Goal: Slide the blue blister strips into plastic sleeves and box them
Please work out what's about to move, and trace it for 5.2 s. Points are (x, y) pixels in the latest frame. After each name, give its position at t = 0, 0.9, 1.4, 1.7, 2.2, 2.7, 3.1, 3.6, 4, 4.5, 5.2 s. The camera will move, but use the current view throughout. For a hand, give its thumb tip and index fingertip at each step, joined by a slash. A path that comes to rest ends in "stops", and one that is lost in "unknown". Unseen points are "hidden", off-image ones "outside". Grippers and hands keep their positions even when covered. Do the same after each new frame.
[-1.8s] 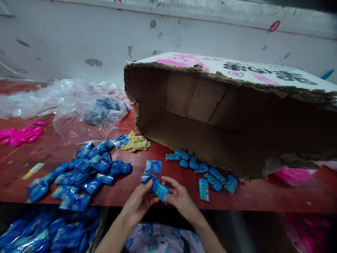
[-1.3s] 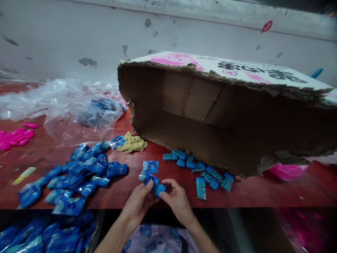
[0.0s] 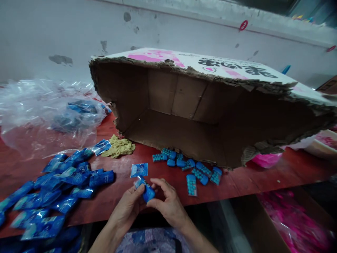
blue printed plastic sleeve: (144, 188) (143, 189) (48, 184) hidden hidden hidden hidden hidden hidden hidden hidden
blue blister strip: (192, 185) (192, 185) (192, 185) (192, 185) (192, 185) (192, 185) (192, 185) (192, 185) (192, 185) (192, 185) (182, 180)
blue printed plastic sleeve: (140, 170) (140, 170) (140, 170) (140, 170) (140, 170) (140, 170) (141, 168) (141, 168) (138, 179) (135, 181) (141, 185)
left hand: (146, 185)/(149, 185) (146, 187)/(147, 185) (66, 183)/(28, 181) (114, 186)/(111, 177) (125, 178)/(125, 169) (125, 188)/(125, 180) (127, 184)/(129, 181) (134, 178)/(132, 177) (140, 181)/(139, 184) (140, 180)/(139, 180) (141, 186)/(139, 192)
right hand: (147, 203)/(149, 181) (149, 193)/(147, 180) (143, 172)/(141, 168) (144, 170)/(142, 172) (145, 170)/(143, 170) (129, 160)/(129, 150) (148, 168)/(146, 172) (148, 170)/(147, 174) (141, 179)/(140, 179) (143, 177)/(142, 183) (181, 184)/(184, 172)

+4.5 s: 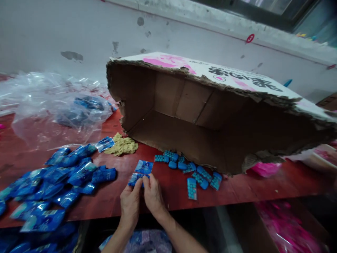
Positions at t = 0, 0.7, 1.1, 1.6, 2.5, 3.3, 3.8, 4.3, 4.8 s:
blue blister strip: (192, 188) (183, 183) (179, 181) (172, 178) (172, 178) (160, 179) (158, 182) (153, 189) (148, 194)
blue printed plastic sleeve: (137, 180) (143, 185) (142, 186) (146, 189) (146, 189) (141, 187) (140, 187) (141, 185) (143, 189)
left hand: (143, 179)/(141, 179) (143, 185)/(141, 192) (143, 186)/(141, 191) (146, 193)/(147, 198) (147, 191)/(146, 194) (142, 188)/(141, 195) (140, 189)/(140, 195) (140, 186)/(141, 189) (142, 187)/(146, 184)
right hand: (146, 177)/(144, 183) (182, 187)/(185, 175) (162, 181)/(161, 169) (154, 188)/(149, 183) (158, 185)/(150, 184) (163, 177)/(165, 166) (161, 184)/(165, 172) (153, 196)/(158, 184) (151, 198)/(155, 178)

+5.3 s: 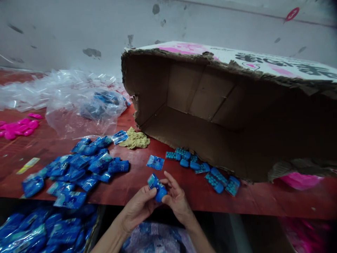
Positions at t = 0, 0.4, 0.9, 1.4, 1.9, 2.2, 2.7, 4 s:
blue printed plastic sleeve: (157, 187) (139, 176) (100, 164) stops
blue printed plastic sleeve: (155, 162) (155, 162) (154, 162) (152, 163) (148, 174) (148, 175) (148, 177) (150, 177)
left hand: (157, 190)/(162, 185) (143, 176)/(142, 174) (119, 172)/(117, 166) (146, 173)/(144, 171) (151, 170)/(151, 174) (152, 174)/(150, 177) (151, 172)/(151, 175) (151, 175)/(150, 181)
right hand: (164, 199)/(165, 173) (159, 189)/(157, 176) (162, 164)/(159, 165) (161, 162)/(159, 164) (155, 167)/(151, 166) (159, 157)/(155, 160) (154, 167)/(155, 175) (167, 159)/(166, 158)

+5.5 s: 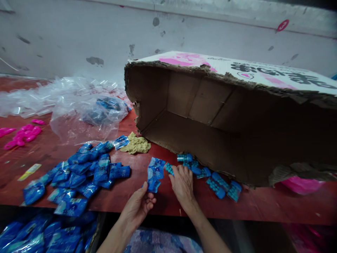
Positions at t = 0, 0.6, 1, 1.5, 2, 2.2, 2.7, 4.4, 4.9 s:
blue blister strip: (171, 170) (165, 186) (163, 187) (163, 189) (163, 189) (162, 191) (156, 196) hidden hidden
left hand: (148, 185)/(150, 190) (146, 181)/(148, 186) (146, 181)/(148, 186) (147, 180)/(148, 181) (147, 178)/(147, 181) (150, 180)/(150, 181) (151, 184)/(156, 181) unknown
right hand: (173, 174)/(172, 170) (168, 193)/(166, 185) (168, 194)/(165, 185) (168, 197)/(163, 187) (167, 196)/(164, 187) (166, 198)/(162, 189) (160, 200)/(160, 184) (163, 188)/(159, 179) (162, 171)/(159, 172)

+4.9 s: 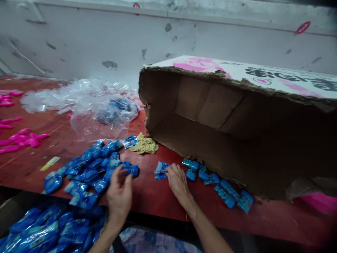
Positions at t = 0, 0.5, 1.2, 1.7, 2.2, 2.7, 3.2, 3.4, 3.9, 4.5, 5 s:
blue blister strip: (191, 164) (191, 164) (191, 164) (185, 164) (182, 184) (175, 190) (175, 192) (173, 193) (170, 194) (172, 194) hidden
blue printed plastic sleeve: (162, 173) (159, 180) (165, 183) (161, 185) (162, 183) (160, 184) (161, 185) (162, 183) (164, 188) (168, 189) (167, 189)
left hand: (132, 175)/(122, 166) (161, 180)/(161, 182) (167, 181)/(166, 183) (158, 182)/(158, 187) (158, 181)/(160, 184) (157, 180)/(159, 185) (159, 181)/(158, 184) (161, 180)/(161, 181) (164, 187)/(168, 183) (170, 190)/(172, 190) (170, 190)/(170, 191)
right hand: (169, 172)/(167, 173) (167, 184)/(166, 176) (168, 178)/(168, 187) (185, 168)/(184, 162) (180, 189)/(180, 180) (176, 195)/(173, 186) (172, 198)/(171, 188) (171, 196)/(170, 186) (171, 200)/(173, 177) (176, 201)/(171, 178) (175, 197)/(171, 180)

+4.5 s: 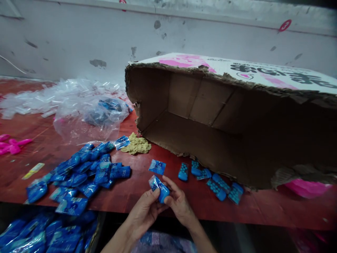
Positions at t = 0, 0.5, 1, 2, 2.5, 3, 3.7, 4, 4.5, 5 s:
blue printed plastic sleeve: (159, 188) (158, 188) (156, 191) (156, 188) (157, 188) (130, 180) (92, 170) stops
blue printed plastic sleeve: (157, 167) (157, 167) (157, 167) (157, 167) (157, 167) (157, 167) (156, 167) (153, 175) (153, 179) (158, 182)
right hand: (166, 200)/(162, 177) (166, 195)/(162, 179) (164, 200)/(164, 179) (163, 195)/(163, 179) (161, 197)/(163, 179) (158, 181)/(156, 169) (167, 166)/(162, 169) (161, 175)/(159, 180) (157, 177)/(158, 183) (162, 177)/(163, 186)

